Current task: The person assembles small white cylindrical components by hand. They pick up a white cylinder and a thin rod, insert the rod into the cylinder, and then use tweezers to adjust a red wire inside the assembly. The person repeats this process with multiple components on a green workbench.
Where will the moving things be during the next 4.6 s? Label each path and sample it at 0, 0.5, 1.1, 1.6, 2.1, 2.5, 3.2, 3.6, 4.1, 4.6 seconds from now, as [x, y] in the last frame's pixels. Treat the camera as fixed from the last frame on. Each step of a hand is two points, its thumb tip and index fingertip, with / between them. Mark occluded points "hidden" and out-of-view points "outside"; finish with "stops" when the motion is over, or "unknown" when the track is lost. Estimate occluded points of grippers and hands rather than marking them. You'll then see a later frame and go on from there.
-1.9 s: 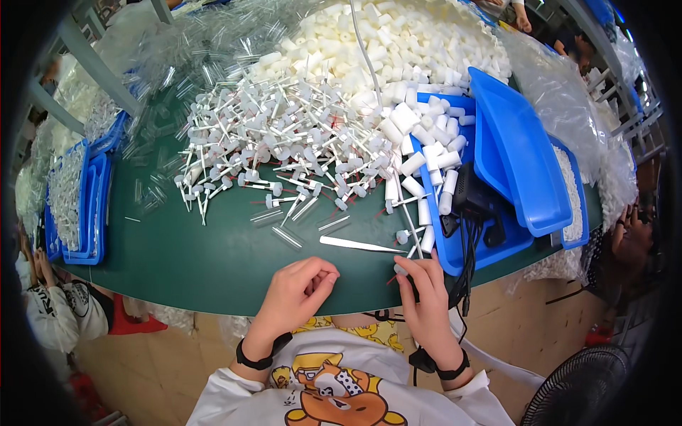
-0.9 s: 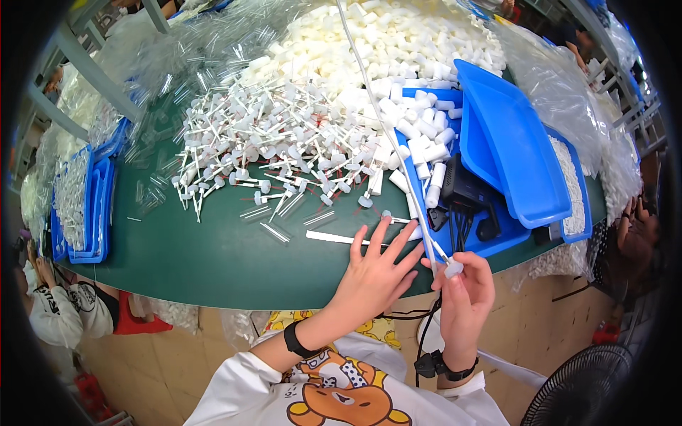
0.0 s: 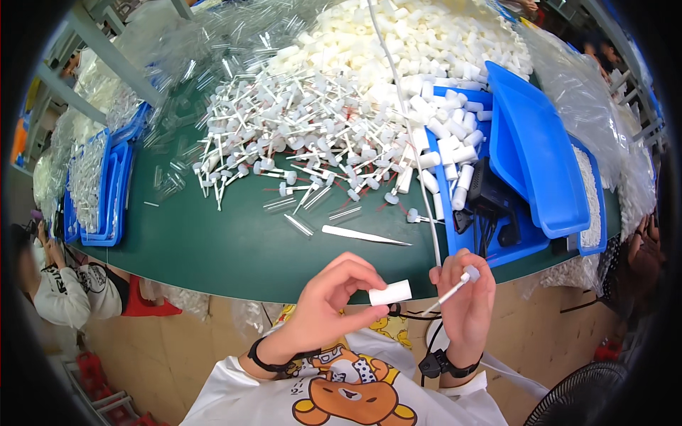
thin white rod with gray cap and red wire: [454, 289] [376, 311] [379, 299] [378, 296] [386, 296] [388, 288] [392, 284] [394, 284] [414, 277] [419, 292]
white cylinder: [390, 293] [349, 276] [355, 292] [368, 302] [377, 303] [377, 297] [377, 290] [378, 290] [393, 286] [396, 305]
clear tube: [298, 226] [298, 226] [298, 226] [298, 226] [298, 226] [298, 226] [298, 226] [298, 226] [297, 222] [334, 273]
left hand: [382, 312]/[382, 287] [355, 275]/[364, 252] [368, 299]/[378, 275] [372, 302]/[375, 266] [379, 304]/[375, 273] [387, 303]/[379, 280] [378, 295]/[381, 280] [380, 294]/[380, 279] [310, 252]/[317, 226] [334, 283]/[339, 262]
right hand: [480, 278]/[456, 262] [386, 318]/[384, 290] [384, 298]/[381, 283] [384, 290]/[380, 274] [391, 291]/[384, 277] [396, 293]/[394, 273] [394, 300]/[394, 274] [380, 295]/[384, 271] [407, 272]/[405, 271] [412, 301]/[407, 275]

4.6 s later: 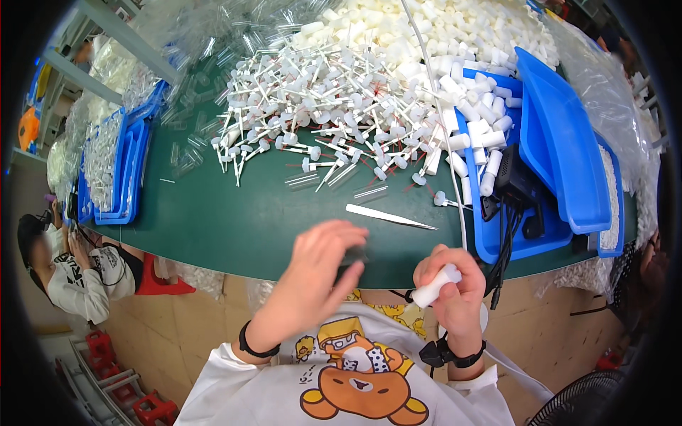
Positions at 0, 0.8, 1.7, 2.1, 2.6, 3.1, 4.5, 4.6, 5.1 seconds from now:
thin white rod with gray cap and red wire: [443, 280] [449, 292] [436, 292] [429, 294] [423, 297] [423, 297] [420, 308] [415, 308] [408, 301]
white cylinder: [429, 292] [434, 297] [419, 298] [411, 301] [406, 303] [404, 306] [400, 314] [396, 315] [396, 308]
clear tube: [355, 256] [396, 300] [395, 308] [390, 312] [384, 313] [386, 316] [385, 320] [382, 320] [388, 313]
left hand: [355, 266]/[361, 244] [400, 319]/[409, 290] [414, 321]/[408, 306] [416, 319]/[418, 297] [410, 319]/[412, 294] [412, 323]/[409, 302] [410, 327]/[412, 311] [410, 328]/[416, 310] [412, 321]/[416, 300]
right hand: [436, 289]/[432, 261] [427, 310]/[460, 262] [416, 307]/[435, 276] [408, 309]/[426, 282] [414, 316]/[418, 286] [408, 309]/[408, 300] [404, 312]/[402, 297] [405, 312]/[397, 295] [420, 302]/[385, 265]

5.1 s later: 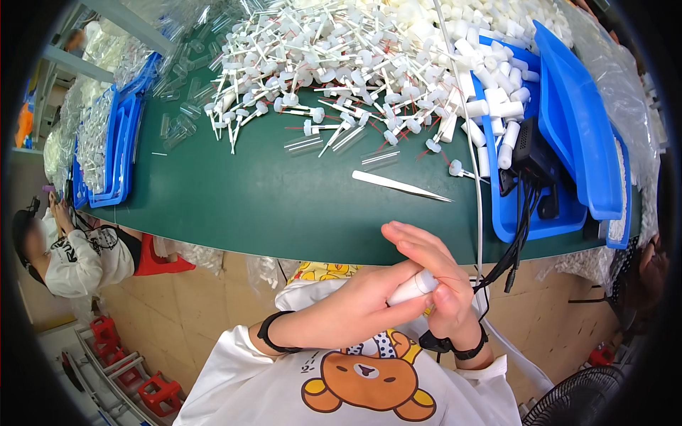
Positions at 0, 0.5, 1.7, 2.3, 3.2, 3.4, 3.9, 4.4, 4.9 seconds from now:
thin white rod with gray cap and red wire: [423, 282] [419, 277] [359, 282] [358, 276] [356, 278] [357, 276] [357, 273] [365, 280] [356, 274]
white cylinder: [409, 290] [408, 283] [358, 289] [358, 279] [355, 281] [357, 279] [356, 275] [363, 286] [354, 278]
clear tube: [401, 295] [403, 288] [357, 292] [358, 281] [355, 282] [357, 280] [356, 276] [362, 288] [353, 280]
left hand: [426, 304]/[429, 280] [425, 294]/[425, 278] [364, 296]/[373, 300] [367, 279]/[369, 290] [364, 278]/[374, 292] [367, 276]/[379, 287] [369, 276]/[374, 286] [367, 299]/[370, 288] [355, 288]/[366, 284]
right hand: [438, 284]/[399, 241] [430, 289]/[392, 237] [353, 307]/[343, 283] [336, 299]/[341, 276] [332, 288]/[339, 279] [338, 299]/[343, 277] [331, 288]/[340, 275] [342, 303]/[343, 289] [343, 282]/[337, 284]

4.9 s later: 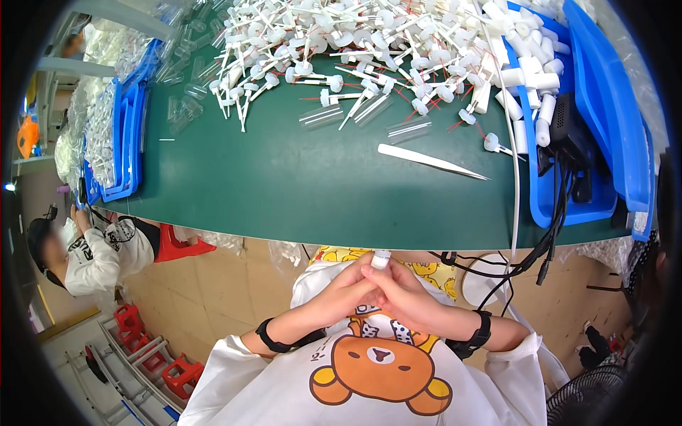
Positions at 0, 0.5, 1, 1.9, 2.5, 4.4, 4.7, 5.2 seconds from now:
thin white rod with gray cap and red wire: [382, 257] [378, 257] [381, 259] [387, 257] [380, 257] [270, 113] stops
white cylinder: [379, 261] [376, 265] [382, 264] [387, 259] [378, 263] [266, 114] stops
clear tube: [378, 263] [375, 267] [382, 266] [387, 260] [378, 265] [266, 114] stops
left hand: [381, 273]/[392, 267] [387, 275]/[392, 271] [393, 275]/[399, 269] [399, 269]/[407, 265] [391, 278]/[397, 270] [347, 201]/[348, 192] [345, 201]/[346, 191] [350, 214]/[349, 196]
right hand: [368, 267]/[361, 268] [362, 280]/[359, 269] [373, 279]/[369, 266] [382, 269]/[386, 262] [360, 279]/[362, 266] [514, 92]/[516, 73] [509, 83]/[514, 72] [533, 112]/[539, 92]

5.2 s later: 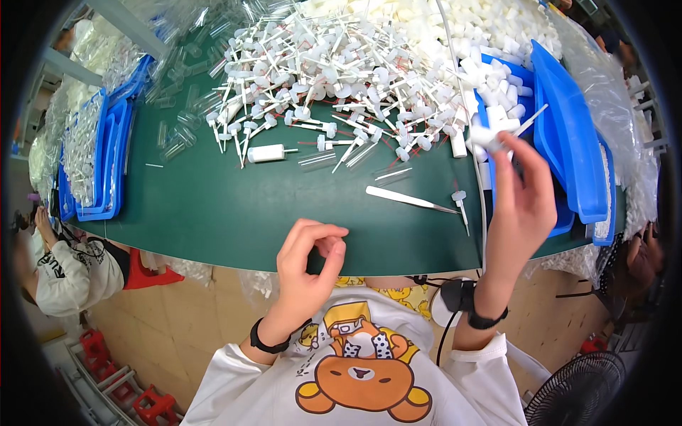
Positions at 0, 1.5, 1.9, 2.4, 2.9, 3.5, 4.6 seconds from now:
thin white rod with gray cap and red wire: [522, 128] [409, 285] [400, 276] [393, 282] [396, 271] [400, 262] [385, 254]
white cylinder: [485, 137] [386, 258] [385, 254] [377, 254] [387, 264] stops
left hand: [343, 247]/[342, 231] [385, 264]/[393, 238] [383, 260]/[393, 230] [376, 261]/[386, 230] [386, 270]/[399, 239] [390, 276]/[392, 228] [379, 262]/[383, 232]
right hand: [497, 159]/[504, 143] [421, 297]/[436, 230] [405, 287]/[423, 232] [398, 289]/[409, 246] [402, 279]/[408, 238] [398, 268]/[402, 227] [392, 280]/[402, 236]

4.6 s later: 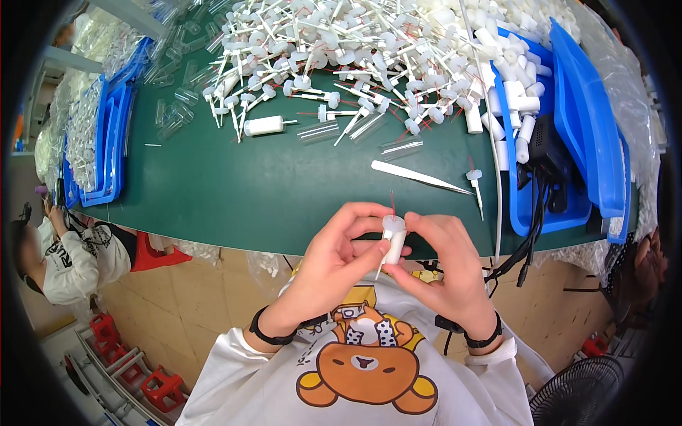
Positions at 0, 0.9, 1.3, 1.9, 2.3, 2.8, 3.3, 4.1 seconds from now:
thin white rod with gray cap and red wire: [390, 236] [402, 244] [404, 244] [420, 239] [436, 197] [406, 187] [421, 272] [453, 275]
white cylinder: [393, 245] [396, 253] [391, 251] [410, 241] [424, 205] [404, 193] [415, 276] [432, 271]
clear tube: [402, 148] [402, 148] [402, 148] [402, 148] [402, 148] [400, 157] [382, 213] [389, 274]
left hand: [383, 245]/[389, 211] [394, 260]/[386, 236] [400, 261]/[393, 239] [398, 254]/[399, 236] [370, 227]/[370, 198] [356, 208]/[352, 177] [373, 240]/[389, 198] [406, 290]/[422, 255]
right hand: [397, 266]/[410, 218] [408, 255]/[405, 225] [411, 256]/[411, 227] [405, 258]/[403, 225] [419, 208]/[425, 192] [399, 205]/[397, 185] [408, 282]/[411, 254] [430, 284]/[444, 258]

